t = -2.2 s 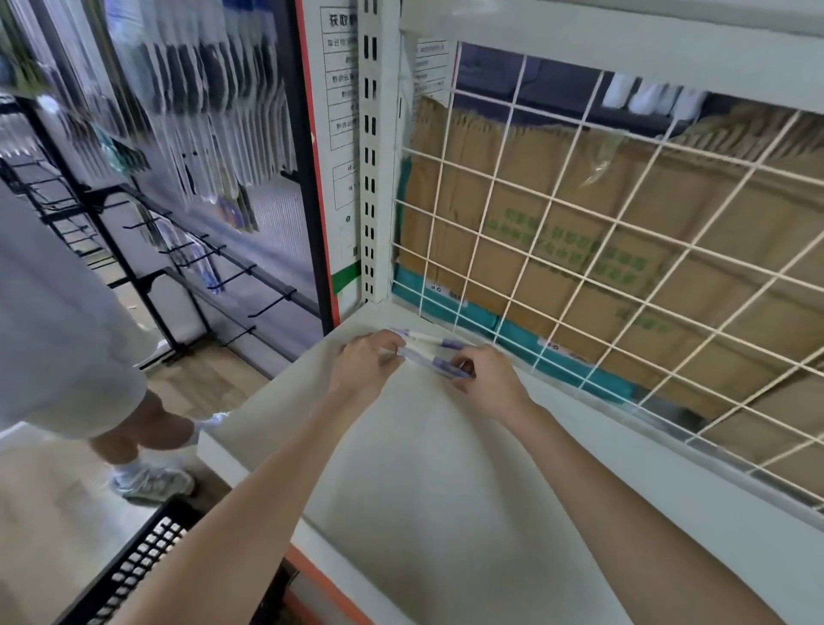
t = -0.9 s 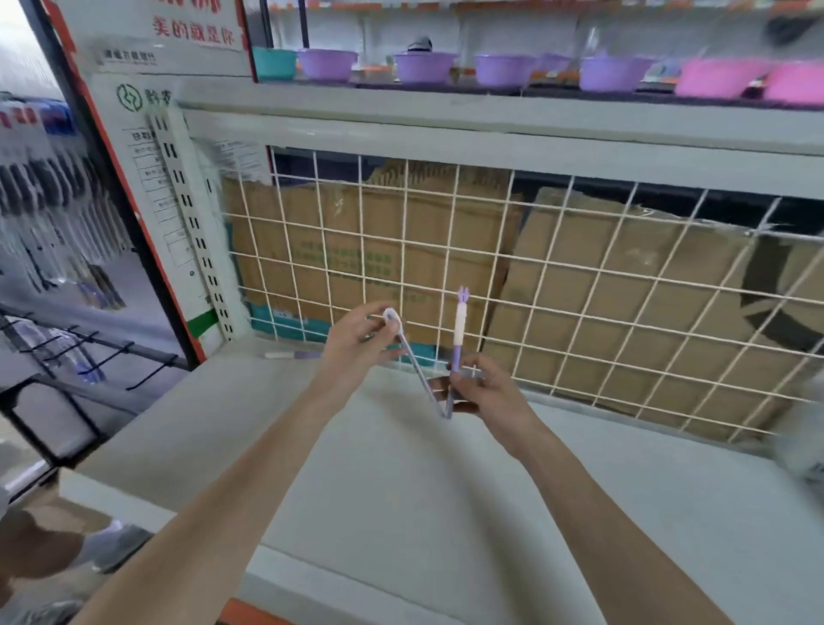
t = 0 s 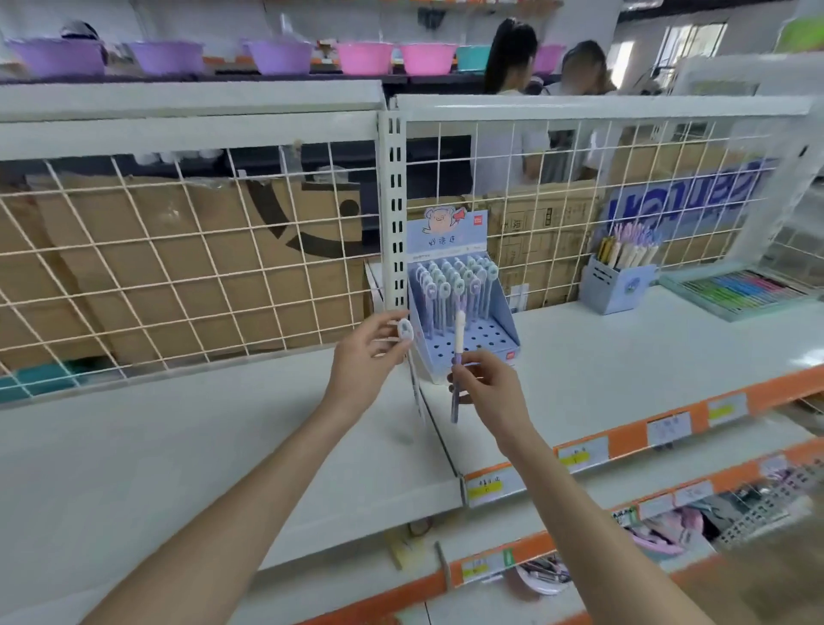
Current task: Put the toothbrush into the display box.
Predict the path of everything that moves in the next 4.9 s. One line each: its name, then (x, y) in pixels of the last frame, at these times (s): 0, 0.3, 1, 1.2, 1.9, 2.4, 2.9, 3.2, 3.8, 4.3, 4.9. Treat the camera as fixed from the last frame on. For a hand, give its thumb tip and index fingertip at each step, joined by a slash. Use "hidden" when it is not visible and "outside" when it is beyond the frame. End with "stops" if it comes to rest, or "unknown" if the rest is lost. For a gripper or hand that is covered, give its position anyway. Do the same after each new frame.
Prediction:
pale toothbrush with round white top: (412, 367) (450, 351) (481, 280) (493, 277) (490, 286) (488, 288) (488, 289) (485, 289) (481, 290) (487, 293) (484, 300)
purple and cream toothbrush: (457, 361) (500, 365) (523, 313) (538, 299) (530, 286) (529, 285) (538, 287) (540, 287) (537, 287) (538, 289) (550, 295)
left hand: (411, 342)/(410, 314) (448, 324)/(446, 296) (478, 258)/(474, 235) (487, 256)/(488, 230) (488, 269)/(490, 242) (489, 267)/(486, 246) (486, 268)/(484, 246) (482, 266)/(482, 245) (479, 266)/(473, 246) (496, 277)/(488, 267) (492, 286)/(485, 263)
right hand: (456, 365)/(453, 369) (498, 373)/(494, 372) (524, 323)/(520, 312) (539, 308)/(537, 296) (531, 295)/(528, 283) (530, 292)/(527, 280) (539, 296)/(538, 282) (540, 295)/(540, 282) (537, 293)/(535, 282) (539, 297)/(536, 286) (550, 302)/(547, 293)

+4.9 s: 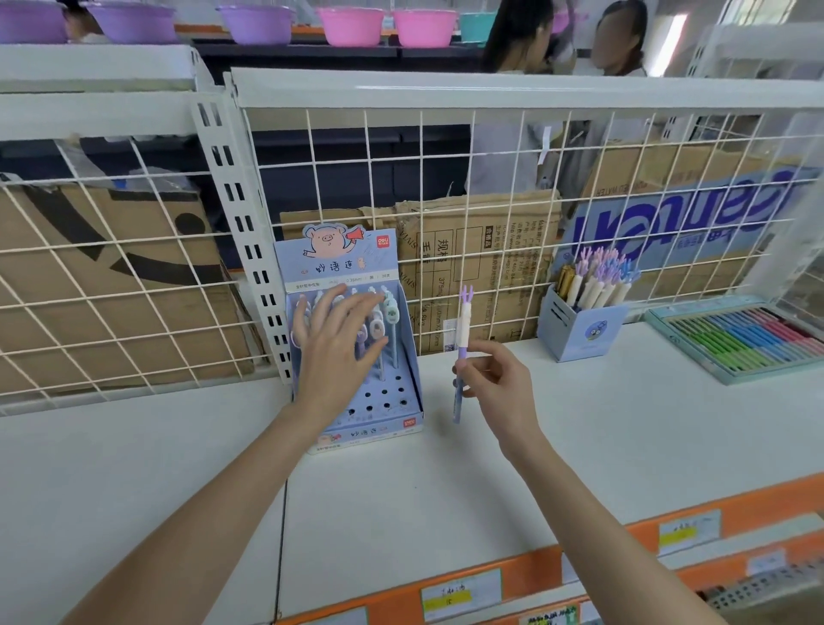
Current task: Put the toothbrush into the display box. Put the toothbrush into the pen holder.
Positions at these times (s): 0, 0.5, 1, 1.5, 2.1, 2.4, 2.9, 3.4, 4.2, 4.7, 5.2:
purple and cream toothbrush: (462, 352) (582, 340) (645, 267) (641, 249) (616, 263) (604, 282) hidden hidden hidden hidden hidden
left hand: (384, 334)/(379, 302) (522, 366)/(526, 342) (580, 332)/(584, 300) (582, 330)/(581, 316) (576, 330)/(582, 315) (577, 338)/(579, 317) (559, 366)/(559, 344) (411, 508)/(388, 489) outside outside outside
right hand: (461, 361)/(460, 347) (575, 345)/(604, 306) (636, 271)/(673, 206) (638, 247)/(669, 202) (609, 267)/(628, 222) (600, 290)/(603, 272) (605, 315)/(603, 283) (449, 462)/(419, 420) outside outside outside

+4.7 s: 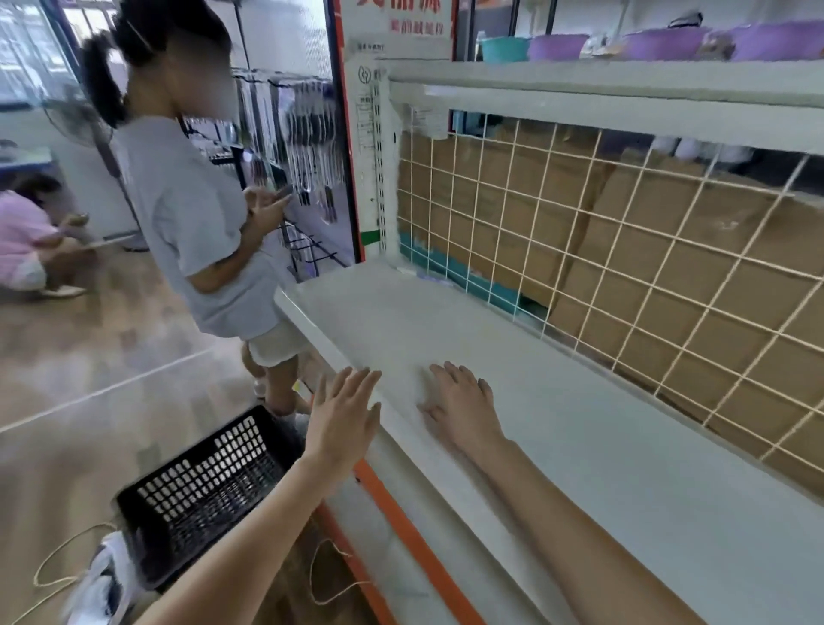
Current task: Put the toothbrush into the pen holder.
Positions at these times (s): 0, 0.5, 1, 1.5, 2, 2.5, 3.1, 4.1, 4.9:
purple and cream toothbrush: (425, 276) (425, 276) (425, 276) (421, 296) (420, 302) (458, 292) (647, 510) hidden hidden
left hand: (378, 399)/(377, 368) (364, 301)/(366, 281) (376, 281)/(383, 268) (377, 275)/(382, 279) (412, 268)/(417, 260) (458, 259)/(460, 250) (682, 467)/(692, 459) unknown
right hand: (428, 399)/(432, 363) (409, 300)/(407, 282) (411, 270)/(411, 257) (412, 279)/(412, 277) (413, 282)/(422, 279) (461, 326)/(485, 311) (677, 604)/(746, 586) unknown

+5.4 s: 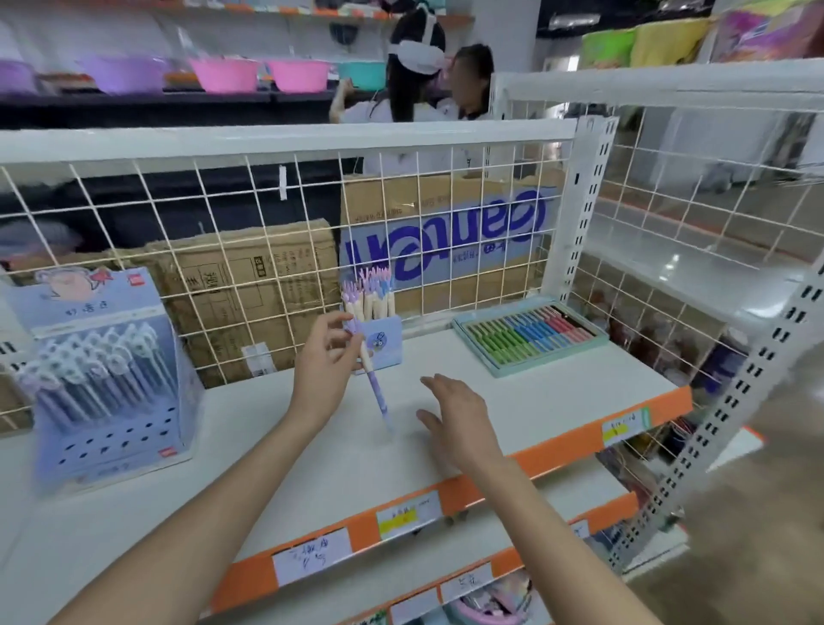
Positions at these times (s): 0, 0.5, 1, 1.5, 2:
purple and cream toothbrush: (371, 374) (360, 308) (358, 281) (366, 292) (366, 307)
left hand: (358, 335)/(353, 319) (339, 278)/(332, 266) (340, 254)/(335, 240) (363, 266)/(358, 252) (368, 301)/(364, 287)
right hand: (420, 406)/(420, 372) (398, 378)/(395, 350) (401, 378)/(393, 353) (390, 385)/(384, 370) (393, 397)/(388, 402)

